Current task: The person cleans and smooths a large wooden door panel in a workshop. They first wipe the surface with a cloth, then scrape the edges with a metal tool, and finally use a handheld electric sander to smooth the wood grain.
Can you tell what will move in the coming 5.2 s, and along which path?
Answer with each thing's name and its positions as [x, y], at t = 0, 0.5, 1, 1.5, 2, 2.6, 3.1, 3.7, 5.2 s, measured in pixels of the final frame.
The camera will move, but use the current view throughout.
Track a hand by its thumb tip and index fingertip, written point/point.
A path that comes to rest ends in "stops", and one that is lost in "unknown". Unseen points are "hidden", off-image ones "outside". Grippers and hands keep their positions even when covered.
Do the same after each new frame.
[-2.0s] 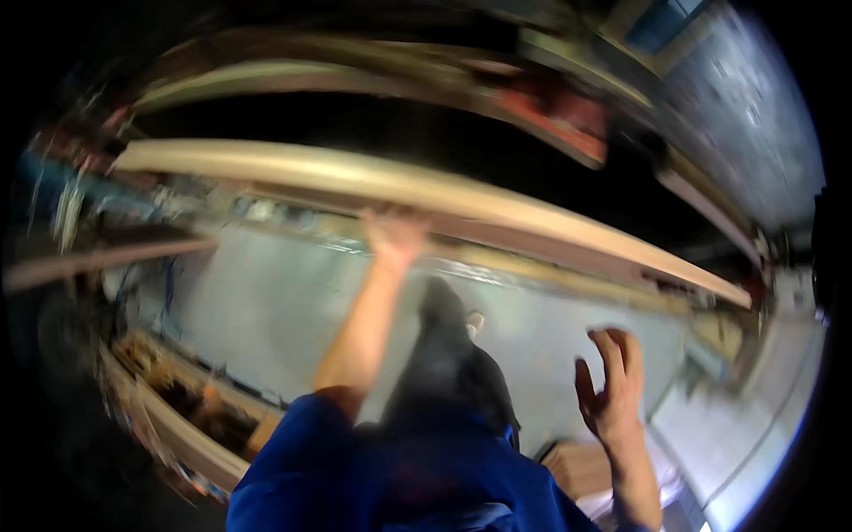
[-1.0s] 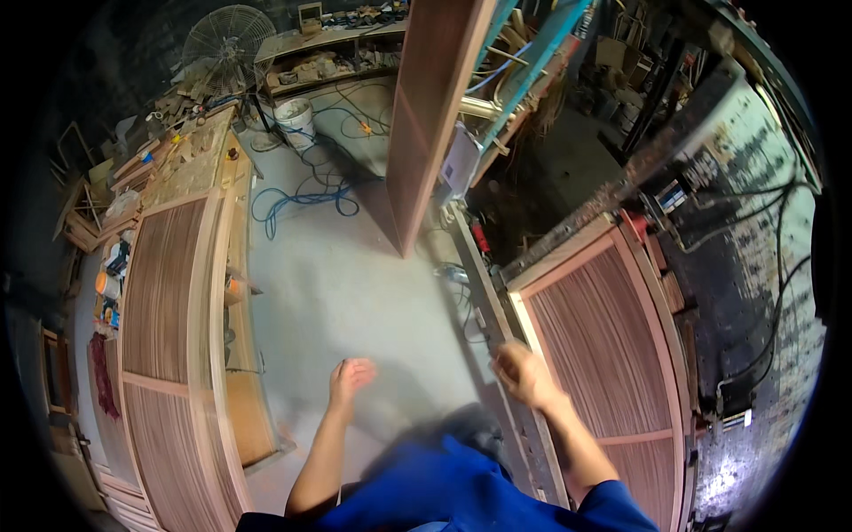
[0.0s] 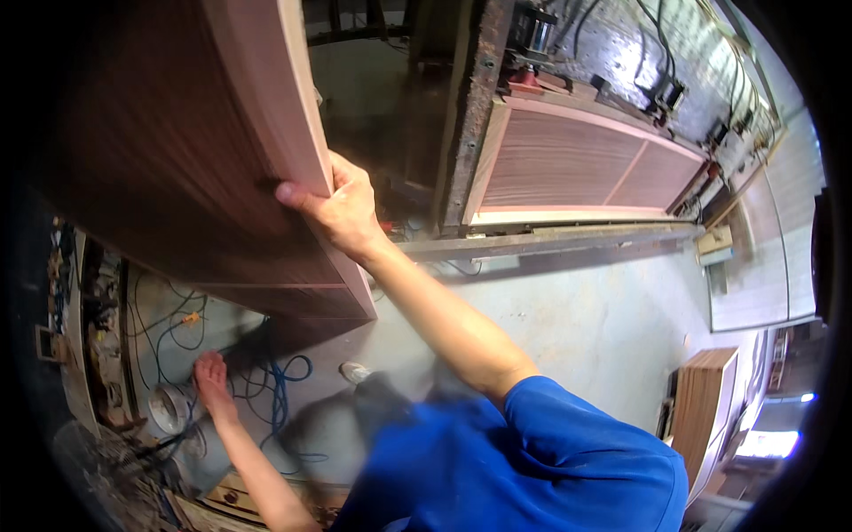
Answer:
wood-framed door panel: [200, 186] [332, 203] [472, 282] [523, 312] [553, 301] [593, 298] [592, 317] [585, 311] [573, 337]
left hand: [197, 363]/[204, 351] [150, 315]/[154, 306] [251, 350]/[255, 350] [335, 407]/[370, 395] [581, 324]/[573, 335] [703, 269]/[692, 288] [673, 244]/[662, 254] [664, 243]/[645, 241] [606, 234]/[595, 238]
right hand: [277, 192]/[285, 162] [516, 241]/[510, 224] [609, 258]/[594, 241] [629, 323]/[619, 320] [644, 334]/[632, 330] [666, 342]/[653, 340] [670, 379]/[656, 377] [682, 368]/[666, 366] [690, 331]/[679, 339]

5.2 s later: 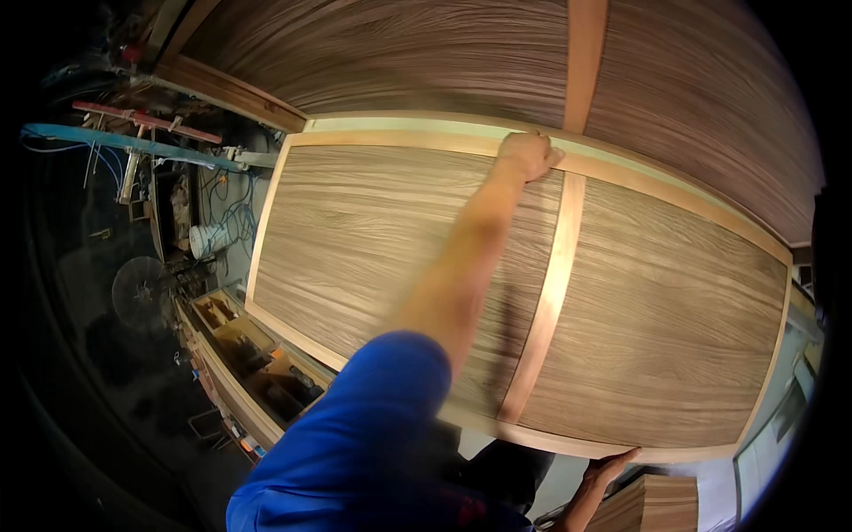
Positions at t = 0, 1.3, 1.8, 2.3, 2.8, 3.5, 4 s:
wood-framed door panel: [499, 293] [488, 227] [500, 209] [596, 116] [605, 104] stops
left hand: [562, 150]/[542, 151] [343, 322]/[352, 315] [341, 314]/[349, 309] [104, 433]/[109, 368] [624, 447]/[631, 416] unknown
right hand: [641, 451]/[632, 435] [665, 411]/[647, 391] [665, 420]/[656, 400] [643, 529]/[625, 516] [688, 444]/[680, 440] unknown

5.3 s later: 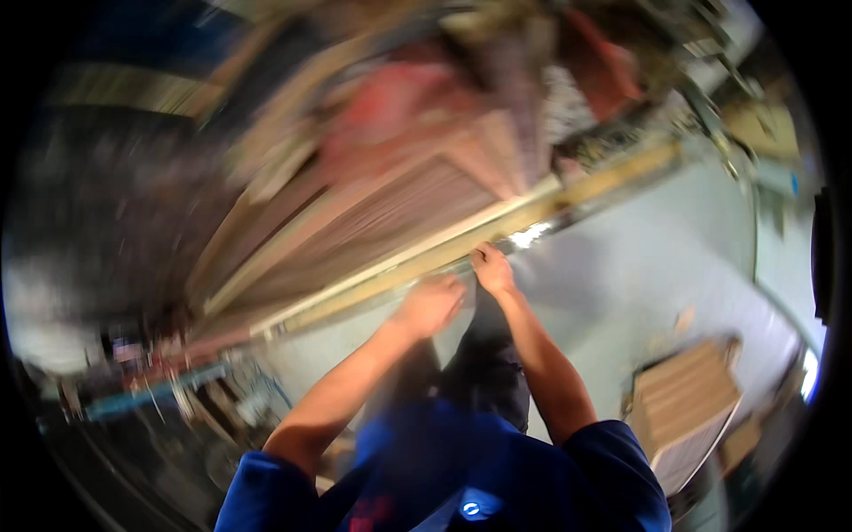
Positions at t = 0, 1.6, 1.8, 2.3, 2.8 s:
wood-framed door panel: [353, 239] [268, 281] [266, 265] [295, 270] [295, 270]
left hand: [462, 304]/[460, 296] [204, 315]/[207, 317] [204, 309]/[208, 311] unknown
right hand: [482, 250]/[480, 248] [376, 192]/[390, 176] [375, 188]/[381, 171] [410, 400]/[417, 394] [536, 401]/[542, 393]

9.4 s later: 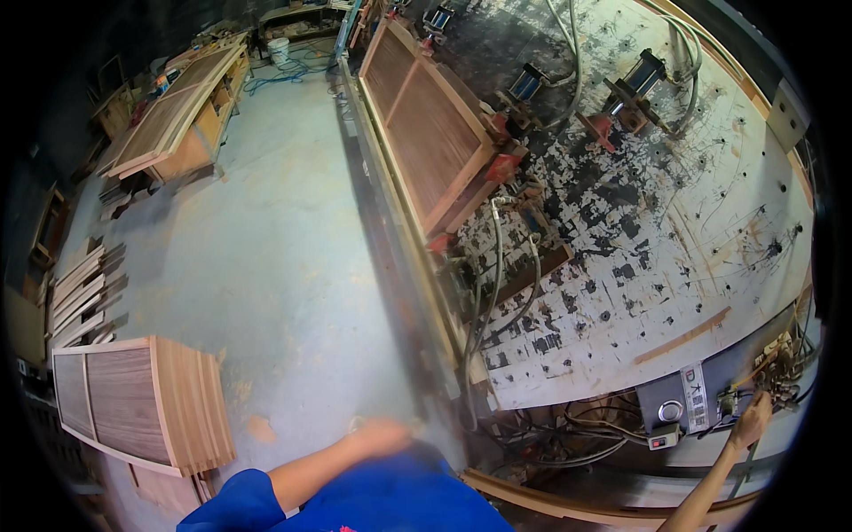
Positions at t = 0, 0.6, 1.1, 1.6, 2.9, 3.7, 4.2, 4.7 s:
left hand: [410, 443]/[401, 439] [402, 442]/[393, 439] [413, 440]/[404, 435] [417, 440]/[407, 436] [412, 444]/[404, 440] [383, 426]/[376, 423] [297, 294]/[294, 296] [245, 198]/[244, 204]

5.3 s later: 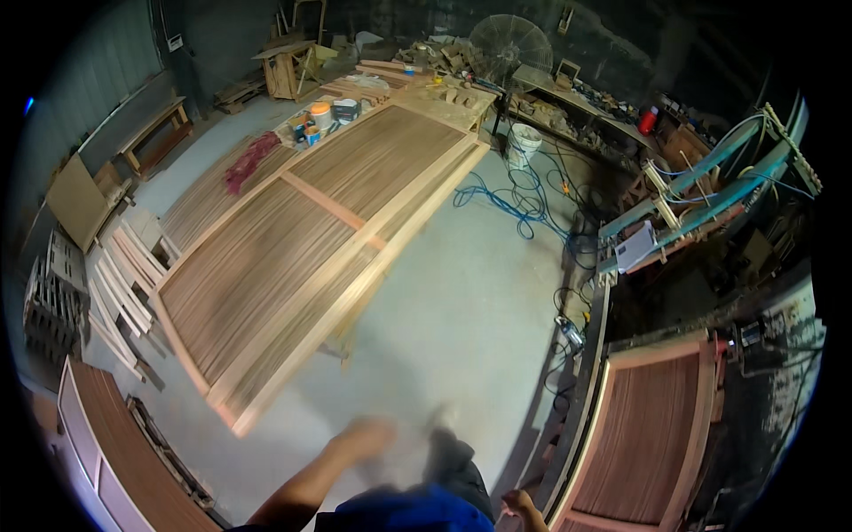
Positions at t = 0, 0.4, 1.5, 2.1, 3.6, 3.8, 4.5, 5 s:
maroon cloth rag: [250, 160] [250, 160] [250, 160] [250, 160] [250, 160] [250, 160] [232, 167] [264, 182]
left hand: [388, 437]/[383, 435] [427, 278]/[422, 279] [388, 159]/[375, 151] [389, 157]/[375, 152] [394, 159]/[377, 157] [399, 158]/[382, 156] [240, 167]/[229, 166] [274, 181]/[262, 187]
right hand: [497, 499]/[497, 501] [521, 361]/[522, 363] [442, 141]/[441, 142] [464, 141]/[460, 141] [413, 140]/[411, 139] [383, 141]/[376, 138] [380, 151]/[371, 142] [380, 150]/[370, 141]

